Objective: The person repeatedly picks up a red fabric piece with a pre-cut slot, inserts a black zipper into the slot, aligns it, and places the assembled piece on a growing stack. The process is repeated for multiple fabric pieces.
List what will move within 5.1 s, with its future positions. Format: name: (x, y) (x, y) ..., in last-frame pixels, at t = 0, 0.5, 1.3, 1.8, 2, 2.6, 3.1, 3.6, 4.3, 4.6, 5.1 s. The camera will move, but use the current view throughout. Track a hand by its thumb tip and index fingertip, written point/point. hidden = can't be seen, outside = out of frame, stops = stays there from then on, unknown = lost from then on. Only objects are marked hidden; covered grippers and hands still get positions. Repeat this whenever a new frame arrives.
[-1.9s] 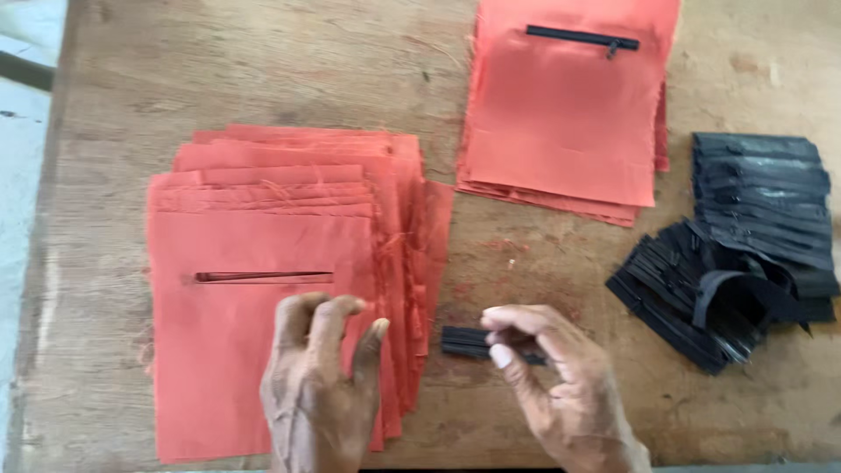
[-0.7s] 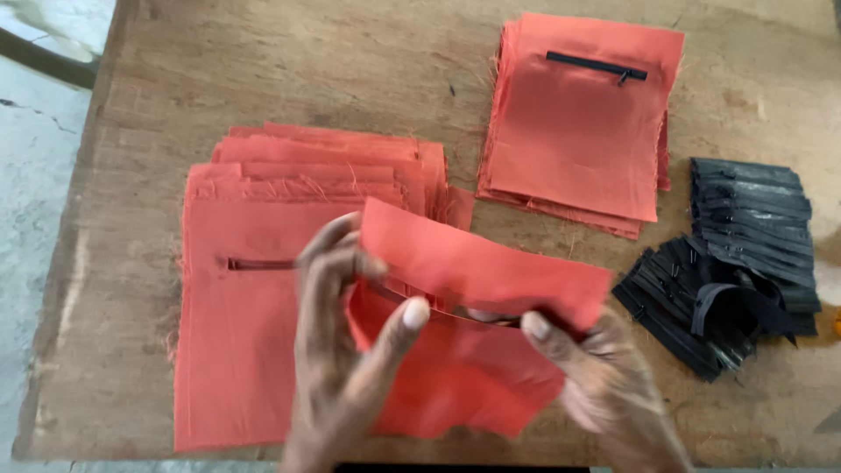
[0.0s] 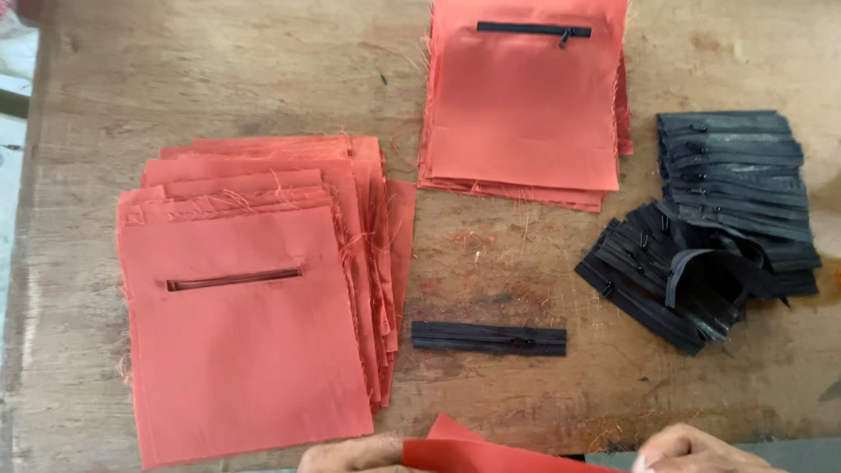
red fabric piece with slot: (486, 456) (493, 430) (502, 418) (496, 415) (500, 414) (502, 414) (501, 407) (502, 399) (502, 388) (500, 383) (500, 380)
left hand: (447, 462)/(452, 456) (393, 403)/(402, 411) (401, 391)/(399, 397) (406, 388)/(395, 401) (412, 402)/(405, 397) (408, 389)/(398, 403) (400, 375)/(382, 391) (412, 358)/(384, 379) (413, 355)/(396, 364) (428, 356)/(388, 329) (429, 347)/(383, 304)
right hand: (673, 408)/(674, 383) (588, 415)/(597, 396) (586, 389)/(599, 372) (585, 387)/(598, 369) (589, 385)/(601, 369) (591, 384)/(606, 370) (592, 373)/(607, 357) (591, 366)/(605, 358) (583, 360)/(594, 348) (579, 357)/(605, 336) (583, 364)/(577, 340)

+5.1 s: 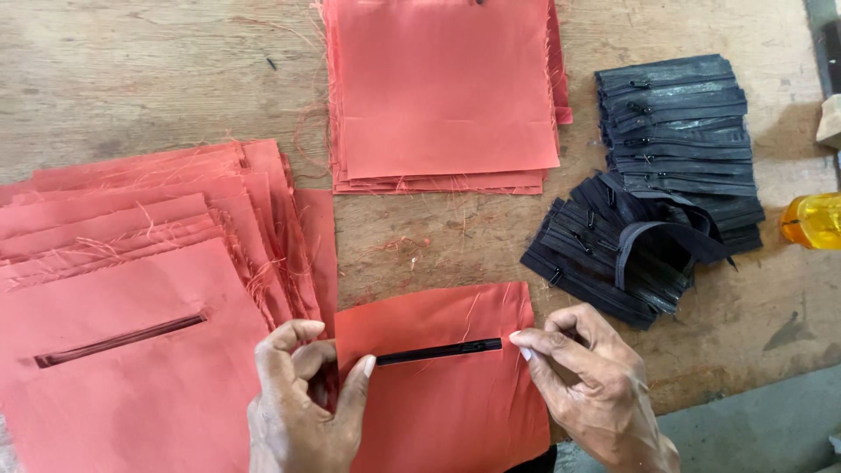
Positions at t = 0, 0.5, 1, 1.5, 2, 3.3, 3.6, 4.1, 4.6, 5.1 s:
red fabric piece with slot: (442, 389) (438, 389) (438, 388) (438, 388) (465, 393) (456, 390) (463, 392) (465, 396) (479, 406) (482, 400)
black zipper: (438, 351) (439, 351) (441, 345) (442, 346) (464, 345) (453, 345) (457, 348) (458, 346) (464, 355) (466, 352)
left hand: (366, 362)/(309, 325) (375, 357)/(317, 322) (378, 351)/(324, 316) (378, 349)/(335, 317) (440, 377)/(459, 336) (377, 370)/(376, 355) (385, 368)/(392, 341) (433, 340)/(427, 296) (437, 307)/(438, 306) (450, 297)/(451, 286)
right hand: (527, 353)/(518, 332) (469, 361)/(461, 340) (472, 356)/(464, 331) (472, 357)/(467, 331) (493, 361)/(484, 335) (531, 351)/(527, 327) (535, 349)/(530, 327) (535, 352)/(533, 327) (540, 348)/(556, 298) (535, 327)/(538, 299)

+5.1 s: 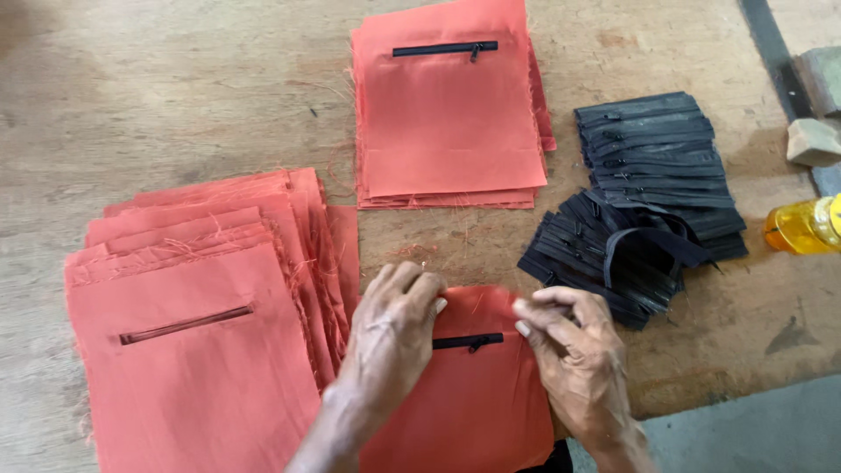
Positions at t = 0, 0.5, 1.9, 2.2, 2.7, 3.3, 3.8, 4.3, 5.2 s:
red fabric piece with slot: (467, 384) (486, 389) (501, 379) (531, 352) (487, 128) (450, 92) stops
black zipper: (452, 342) (490, 338) hidden hidden (476, 83) (443, 37) stops
left hand: (442, 299)/(442, 289) (470, 350)/(477, 319) (482, 339)/(502, 316) (430, 336)/(440, 316) (402, 133)/(353, 55) (452, 186)/(429, 138) (514, 237)/(540, 202) (564, 258)/(615, 190) (449, 216)/(449, 211)
right hand: (520, 327)/(521, 301) (516, 342)/(517, 306) (552, 333)/(548, 310) (655, 345)/(633, 291) (566, 58)/(563, 29) (540, 33)/(541, 1) (676, 220)/(677, 184) (654, 260)/(650, 242) (478, 250)/(472, 231)

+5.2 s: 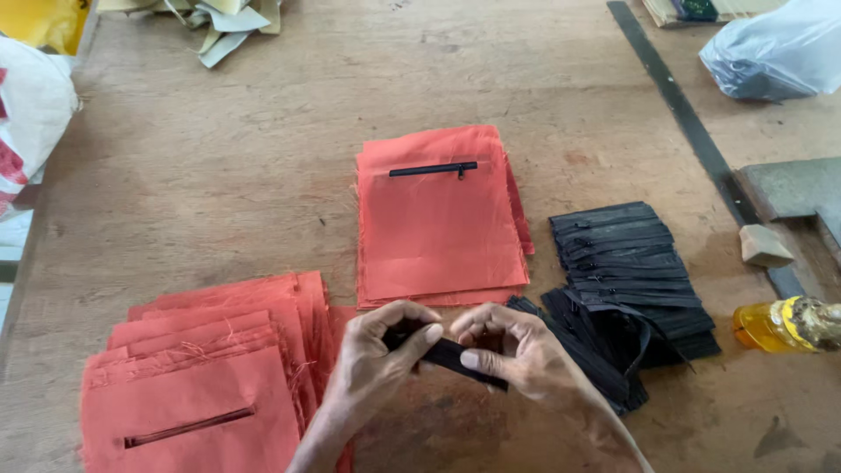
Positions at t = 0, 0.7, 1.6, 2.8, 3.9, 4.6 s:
black zipper: (447, 355) (415, 329) (449, 393) (434, 440) (426, 443) (425, 440)
left hand: (439, 330)/(440, 323) (422, 348)/(416, 340) (452, 431)/(466, 414) (460, 441)/(461, 426) (457, 447)/(455, 426) (450, 448)/(448, 429)
right hand: (467, 361)/(461, 340) (472, 348)/(468, 334) (504, 413)/(493, 390) (486, 430)/(498, 393) stops

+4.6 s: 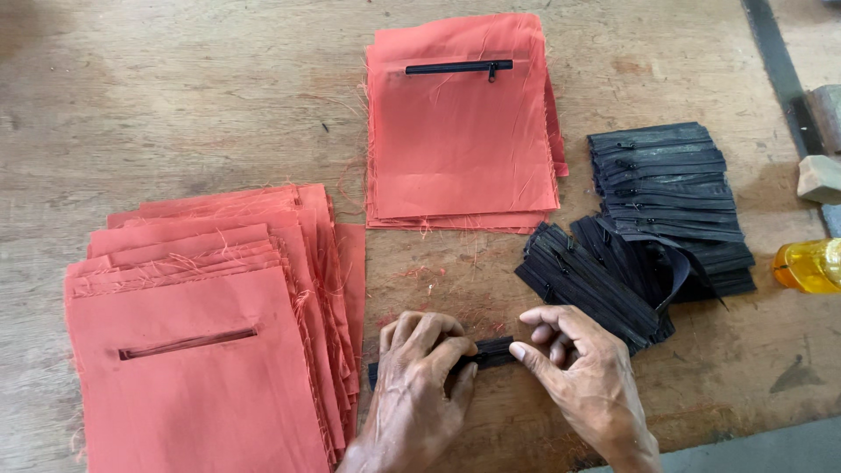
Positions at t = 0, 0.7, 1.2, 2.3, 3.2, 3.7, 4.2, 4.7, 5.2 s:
red fabric piece with slot: (197, 384) (197, 384) (160, 407) outside outside (453, 460) (451, 440) (453, 433) (444, 436)
left hand: (472, 370)/(471, 351) (301, 365)/(273, 346) (247, 359)/(245, 352) (66, 448)/(49, 433) outside/(343, 472) (363, 450)/(367, 454) (353, 434)/(347, 438) (357, 434)/(348, 438) (359, 434)/(354, 430)
right hand: (513, 352)/(524, 322) (505, 340)/(497, 324) (337, 362)/(309, 331) (286, 335)/(273, 317) (607, 443)/(596, 411) (550, 419)/(552, 405) (537, 388)/(538, 376) (531, 384)/(539, 372) (538, 381)/(543, 367)

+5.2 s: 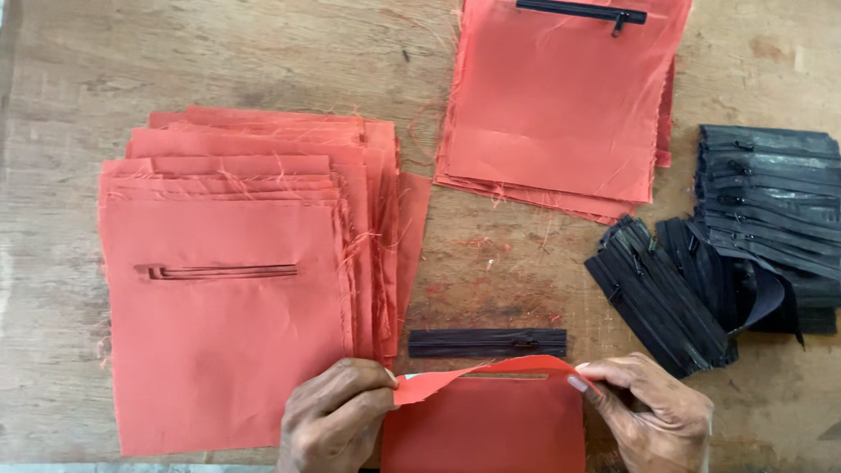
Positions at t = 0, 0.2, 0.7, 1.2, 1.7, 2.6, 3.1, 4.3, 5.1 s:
red fabric piece with slot: (482, 420) (483, 421) (484, 418) (484, 412) (482, 398) (484, 392) (483, 391) (481, 393) (490, 398)
left hand: (388, 396)/(386, 393) (391, 396)/(386, 394) (376, 391)/(379, 392) (385, 379)/(374, 379) (391, 364)/(376, 362) (392, 359)/(383, 355) (402, 352)/(402, 338) (416, 346)/(412, 329) (408, 367)/(429, 337)
right hand: (577, 377)/(587, 365) (580, 378)/(587, 363) (575, 380)/(584, 370) (575, 377)/(581, 363) (577, 358)/(585, 342) (572, 361)/(583, 349) (567, 365)/(600, 325) (510, 359)/(507, 336) (548, 357)/(545, 331)

